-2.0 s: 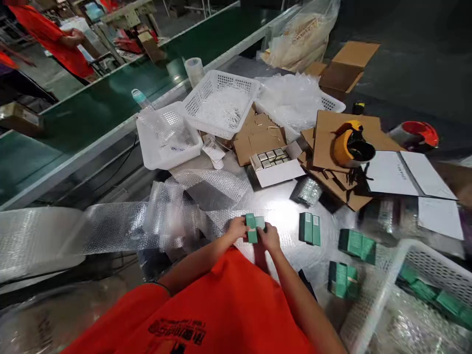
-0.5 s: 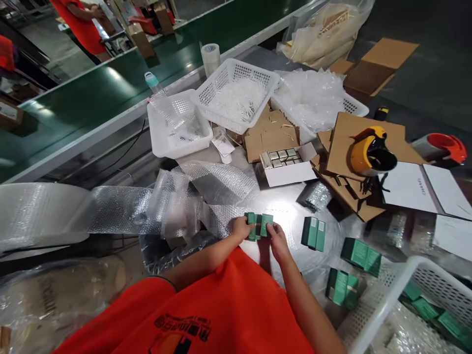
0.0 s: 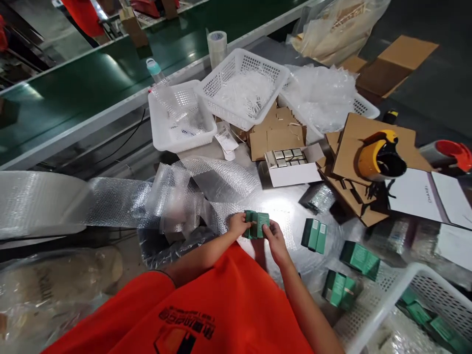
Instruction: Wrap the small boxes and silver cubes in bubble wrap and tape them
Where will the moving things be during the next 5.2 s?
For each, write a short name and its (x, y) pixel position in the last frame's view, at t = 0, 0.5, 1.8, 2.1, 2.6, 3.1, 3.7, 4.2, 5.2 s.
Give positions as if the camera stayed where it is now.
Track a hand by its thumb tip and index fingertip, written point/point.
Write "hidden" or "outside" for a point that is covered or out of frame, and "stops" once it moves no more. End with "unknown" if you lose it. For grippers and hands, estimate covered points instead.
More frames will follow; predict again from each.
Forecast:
bunch of small green boxes: (257, 224) (257, 222) (266, 225) (255, 223) (251, 222) (251, 220) (251, 223) (251, 223) (260, 215)
left hand: (254, 225)/(250, 221) (243, 223)/(244, 217) (260, 227)/(256, 222) (246, 223)/(244, 228) (246, 224)/(246, 220) unknown
right hand: (265, 224)/(265, 221) (266, 219)/(266, 219) (269, 226)/(275, 231) (260, 224)/(266, 226) (256, 225)/(257, 222) (255, 225)/(260, 214) (269, 225)/(276, 218) (289, 225)/(291, 228) (255, 221)/(253, 222)

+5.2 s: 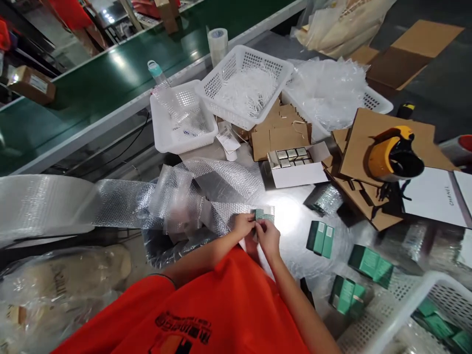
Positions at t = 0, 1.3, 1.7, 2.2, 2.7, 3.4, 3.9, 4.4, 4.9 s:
bunch of small green boxes: (263, 216) (258, 217) (258, 216) (269, 217) (265, 221) (274, 219) (269, 222) (247, 215) (279, 220)
long bubble wrap strip: (181, 204) (177, 204) (176, 204) (179, 201) (178, 202) (177, 201) (176, 202) (173, 203) (191, 208)
loose bubble wrap sheet: (225, 178) (225, 178) (225, 178) (225, 178) (225, 177) (228, 157) stops
left hand: (259, 222)/(261, 219) (245, 218)/(247, 217) (249, 220)/(251, 223) (281, 225)/(274, 228) (265, 217)/(263, 223) (267, 226)/(266, 229) (261, 224)/(259, 224) (237, 219)/(239, 223) (267, 229)/(269, 222)
right hand: (257, 223)/(255, 224) (251, 220)/(265, 218) (251, 218)/(265, 217) unknown

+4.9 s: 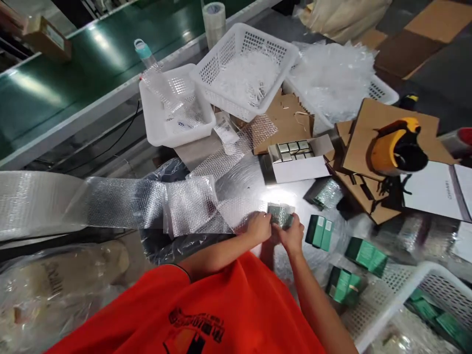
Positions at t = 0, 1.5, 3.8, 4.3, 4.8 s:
bunch of small green boxes: (280, 215) (288, 223) (280, 214) (281, 215) (280, 221)
black utility knife: hidden (310, 293) (323, 297) stops
left hand: (268, 225)/(270, 218) (249, 226)/(266, 216) unknown
right hand: (275, 224)/(293, 214) (311, 306)/(308, 301) (287, 232)/(285, 221) (283, 231)/(284, 221) unknown

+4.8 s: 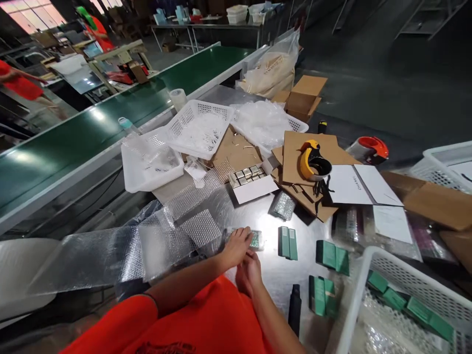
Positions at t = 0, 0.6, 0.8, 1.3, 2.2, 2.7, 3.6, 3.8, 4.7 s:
bunch of small green boxes: (251, 239) (248, 244) (250, 241) (241, 238) (238, 238) (248, 236) (250, 227) (247, 226) (247, 222)
yellow tape dispenser: (313, 161) (314, 160) (313, 166) (255, 250) (245, 262) (242, 276) (243, 267) (251, 265) (240, 264)
left hand: (247, 246)/(252, 236) (245, 247)/(253, 245) (246, 247)/(252, 246) (244, 248)/(246, 253) (234, 243)/(243, 225) (232, 245)/(248, 226) (238, 237)/(249, 215) (239, 236)/(246, 219) (237, 231)/(240, 217)

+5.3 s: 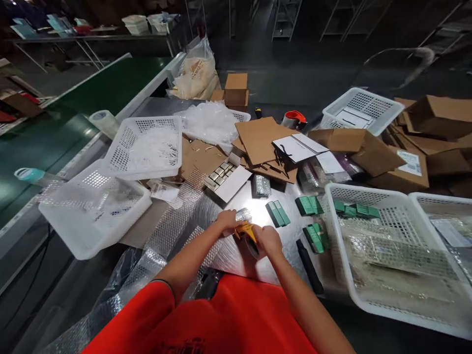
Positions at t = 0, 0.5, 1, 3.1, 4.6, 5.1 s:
bunch of small green boxes: (243, 216) (245, 214) (243, 217) (407, 209) (429, 204) (276, 194)
yellow tape dispenser: (249, 239) (251, 234) (258, 245) (280, 255) stops
bubble-wrapped bundle of boxes: (260, 186) (260, 186) (260, 186) (253, 201) (309, 198) (252, 192)
left hand: (242, 225)/(235, 217) (242, 224)/(236, 216) (242, 229)/(235, 217) (257, 201)/(247, 199) (317, 200)/(300, 197) (255, 196)/(248, 193)
right hand: (255, 228)/(256, 238) (256, 220)/(257, 224) (268, 238)/(271, 252) (406, 218)/(409, 203) (425, 208)/(410, 203) (273, 194)/(272, 195)

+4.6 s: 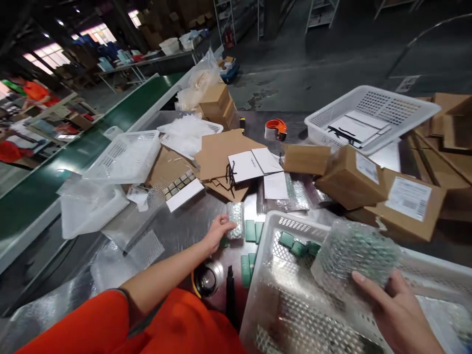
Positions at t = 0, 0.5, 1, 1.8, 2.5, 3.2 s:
bunch of small green boxes: (355, 261) (204, 211) (208, 203) stops
yellow tape dispenser: (206, 278) (206, 278) (206, 278) (207, 265) (219, 243) outside
bubble-wrapped bundle of boxes: (235, 220) (197, 204) (199, 199) (196, 202) stops
long bubble wrap strip: (107, 270) (107, 270) (107, 270) (104, 281) (120, 276) (139, 256)
left hand: (238, 224)/(232, 218) (200, 209)/(197, 204) (200, 206)/(196, 200) (155, 259)/(153, 248) (167, 268)/(178, 253) (169, 269)/(181, 254)
right hand: (347, 264)/(353, 252) (203, 209)/(208, 210) (208, 203)/(214, 202) (195, 283)/(205, 282) (209, 251)/(217, 251) outside

